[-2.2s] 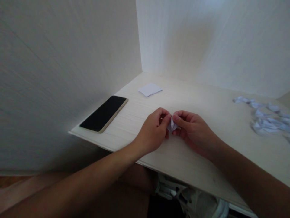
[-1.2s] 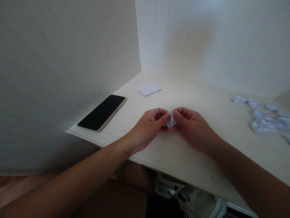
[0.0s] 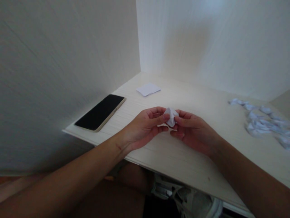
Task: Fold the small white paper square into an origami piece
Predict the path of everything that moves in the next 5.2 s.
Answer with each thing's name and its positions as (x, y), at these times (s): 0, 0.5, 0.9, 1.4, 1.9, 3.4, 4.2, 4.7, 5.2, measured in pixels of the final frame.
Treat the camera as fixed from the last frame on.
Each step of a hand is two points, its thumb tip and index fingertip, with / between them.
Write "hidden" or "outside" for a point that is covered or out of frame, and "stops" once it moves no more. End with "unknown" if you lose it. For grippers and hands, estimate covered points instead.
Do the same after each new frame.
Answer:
small white folded origami paper: (171, 117) (169, 114) (169, 114) (167, 117) (169, 123) (171, 113) (169, 111) (170, 109) (168, 111)
left hand: (173, 116)/(171, 115) (170, 112)/(167, 111) (170, 115)/(168, 111) (172, 119)/(166, 115) (168, 114)/(169, 121) (168, 111)/(169, 114) (167, 113)/(168, 116) (170, 112)/(169, 114) (168, 112)/(166, 114)
right hand: (172, 118)/(174, 118) (172, 115)/(173, 107) (171, 115)/(174, 109) (170, 121)/(170, 111) (170, 124)/(169, 121) (175, 108)/(175, 109) (174, 111)/(173, 109) (174, 111)/(174, 109) (170, 116)/(169, 109)

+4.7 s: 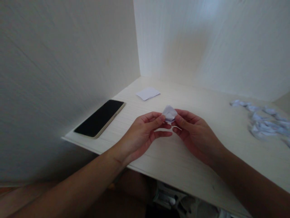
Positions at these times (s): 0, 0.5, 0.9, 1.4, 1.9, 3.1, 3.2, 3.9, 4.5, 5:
small white folded origami paper: (169, 114) (168, 116) (170, 118) (169, 118) (168, 119) (167, 119) (168, 119) (168, 120) (169, 123) (168, 122)
right hand: (173, 115)/(173, 113) (170, 121)/(168, 113) (166, 126)/(166, 116) (171, 118)/(168, 113) (170, 119)/(168, 115) (169, 120)/(167, 116) (169, 120)/(167, 116) (171, 119)/(169, 117) (169, 123)/(170, 122) (170, 122)/(168, 123)

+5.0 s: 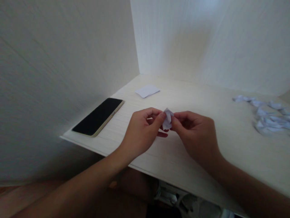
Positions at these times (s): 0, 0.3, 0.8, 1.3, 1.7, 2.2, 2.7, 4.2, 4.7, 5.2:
small white folded origami paper: (168, 119) (168, 120) (169, 121) (168, 120) (168, 122) (167, 121) (167, 119) (165, 125) (164, 128) (168, 129)
left hand: (170, 114)/(169, 120) (172, 116)/(168, 120) (169, 119)/(168, 124) (167, 117)/(170, 117) (167, 119)/(170, 121) (173, 118)/(165, 117) (174, 121)/(170, 116) (165, 131)/(175, 125) (161, 130)/(162, 131) (164, 132)/(162, 134)
right hand: (170, 119)/(167, 120) (168, 119)/(168, 122) (169, 121)/(168, 124) (168, 120)/(164, 121) (166, 122)/(163, 121) (167, 121)/(166, 121) (165, 122)/(168, 120) (169, 122)/(171, 117) (170, 132)/(170, 130) (172, 131)/(175, 134)

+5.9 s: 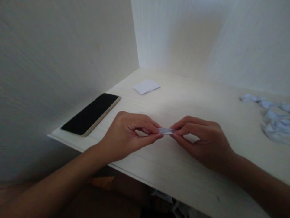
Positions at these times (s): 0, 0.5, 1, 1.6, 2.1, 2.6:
small white folded origami paper: (166, 131) (165, 132) (164, 130) (166, 128) (166, 126) (166, 117)
left hand: (162, 137)/(160, 139) (164, 139)/(157, 142) (170, 134)/(158, 129) (167, 129)/(163, 125) (168, 126)/(161, 120) (168, 118)/(162, 109)
right hand: (173, 135)/(176, 142) (172, 138)/(177, 146) (169, 136)/(177, 138) (171, 135)/(175, 136) (171, 133)/(177, 127) (172, 127)/(172, 128)

